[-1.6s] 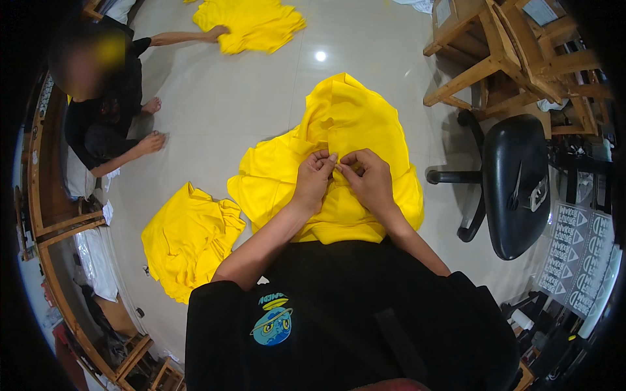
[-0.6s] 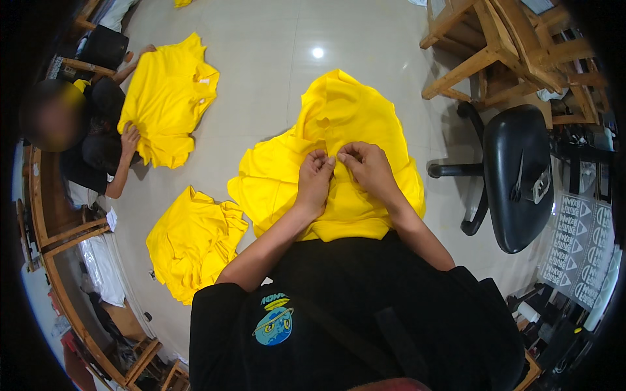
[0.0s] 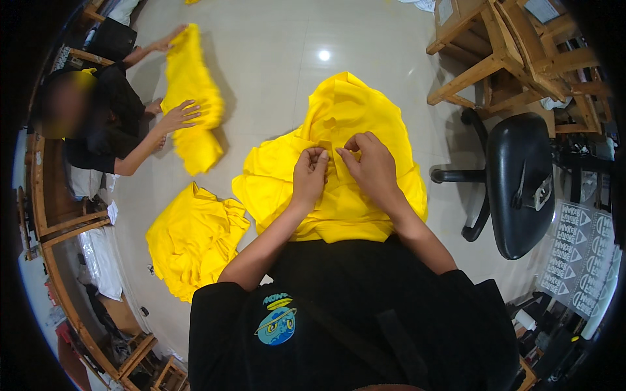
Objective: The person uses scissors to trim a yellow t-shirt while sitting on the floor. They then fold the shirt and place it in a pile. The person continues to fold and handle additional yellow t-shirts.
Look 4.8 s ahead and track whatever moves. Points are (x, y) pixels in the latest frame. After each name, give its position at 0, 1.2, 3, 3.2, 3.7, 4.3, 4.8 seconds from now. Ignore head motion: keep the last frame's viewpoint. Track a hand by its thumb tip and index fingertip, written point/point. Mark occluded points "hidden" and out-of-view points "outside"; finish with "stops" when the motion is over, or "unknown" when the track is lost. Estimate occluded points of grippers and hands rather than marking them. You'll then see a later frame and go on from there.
yellow polo shirt: (335, 191) (337, 175) (348, 182) (348, 180) (341, 182) stops
left hand: (329, 156)/(324, 153) (321, 141)/(319, 141) (327, 143)/(325, 144) (331, 142)/(328, 142) (337, 139)/(336, 140) stops
right hand: (340, 153)/(349, 148) (327, 142)/(335, 135) (340, 139)/(343, 137) (342, 135)/(344, 135) (352, 139)/(348, 136) (353, 141)/(351, 144) (354, 140)/(351, 144)

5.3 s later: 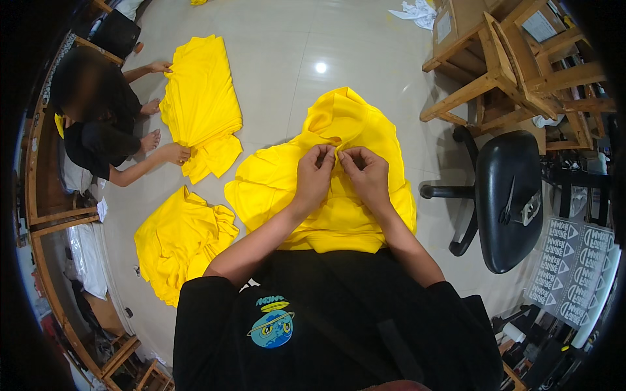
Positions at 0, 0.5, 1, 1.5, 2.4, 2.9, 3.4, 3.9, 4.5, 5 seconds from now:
left hand: (333, 150)/(336, 153) (337, 150)/(340, 157) (335, 148)/(339, 156) (333, 147)/(336, 153) (331, 145)/(333, 155) (332, 146)/(337, 155) (332, 147)/(334, 148) (337, 141)/(331, 141) (338, 145)/(331, 144) (341, 150)/(337, 146)

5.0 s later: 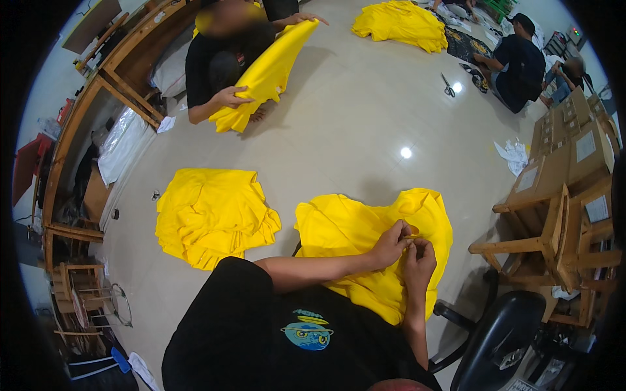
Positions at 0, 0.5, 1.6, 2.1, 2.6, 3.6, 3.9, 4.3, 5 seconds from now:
left hand: (409, 240)/(409, 235) (410, 240)/(408, 236) (405, 237)/(403, 231) (397, 214)/(395, 205) (381, 226)/(385, 222) (386, 214)/(387, 200) (399, 210)/(408, 201) (391, 209)/(394, 202) (431, 220)/(435, 214)
right hand: (413, 244)/(415, 243) (411, 243)/(417, 246) (406, 239)/(414, 237) (424, 238)/(425, 219) (420, 233)/(417, 217) (423, 243)/(435, 240) (446, 237)/(446, 234) (451, 229)/(444, 223) (435, 249)/(441, 235)

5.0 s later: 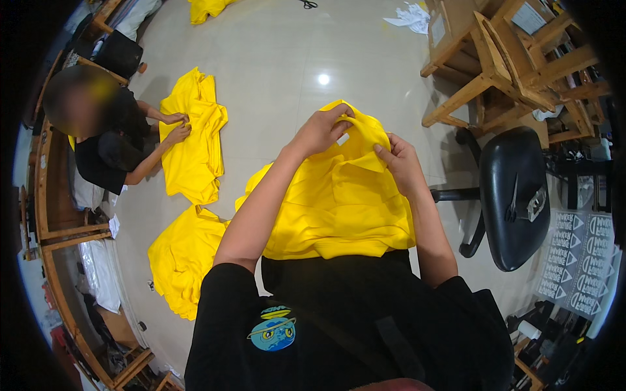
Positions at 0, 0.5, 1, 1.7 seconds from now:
left hand: (349, 129)/(349, 121) (349, 109)/(353, 103) (297, 157)/(298, 155) (298, 138)/(305, 130)
right hand: (374, 152)/(372, 135) (372, 151)/(369, 138) (374, 129)/(373, 118) (380, 115)/(379, 111)

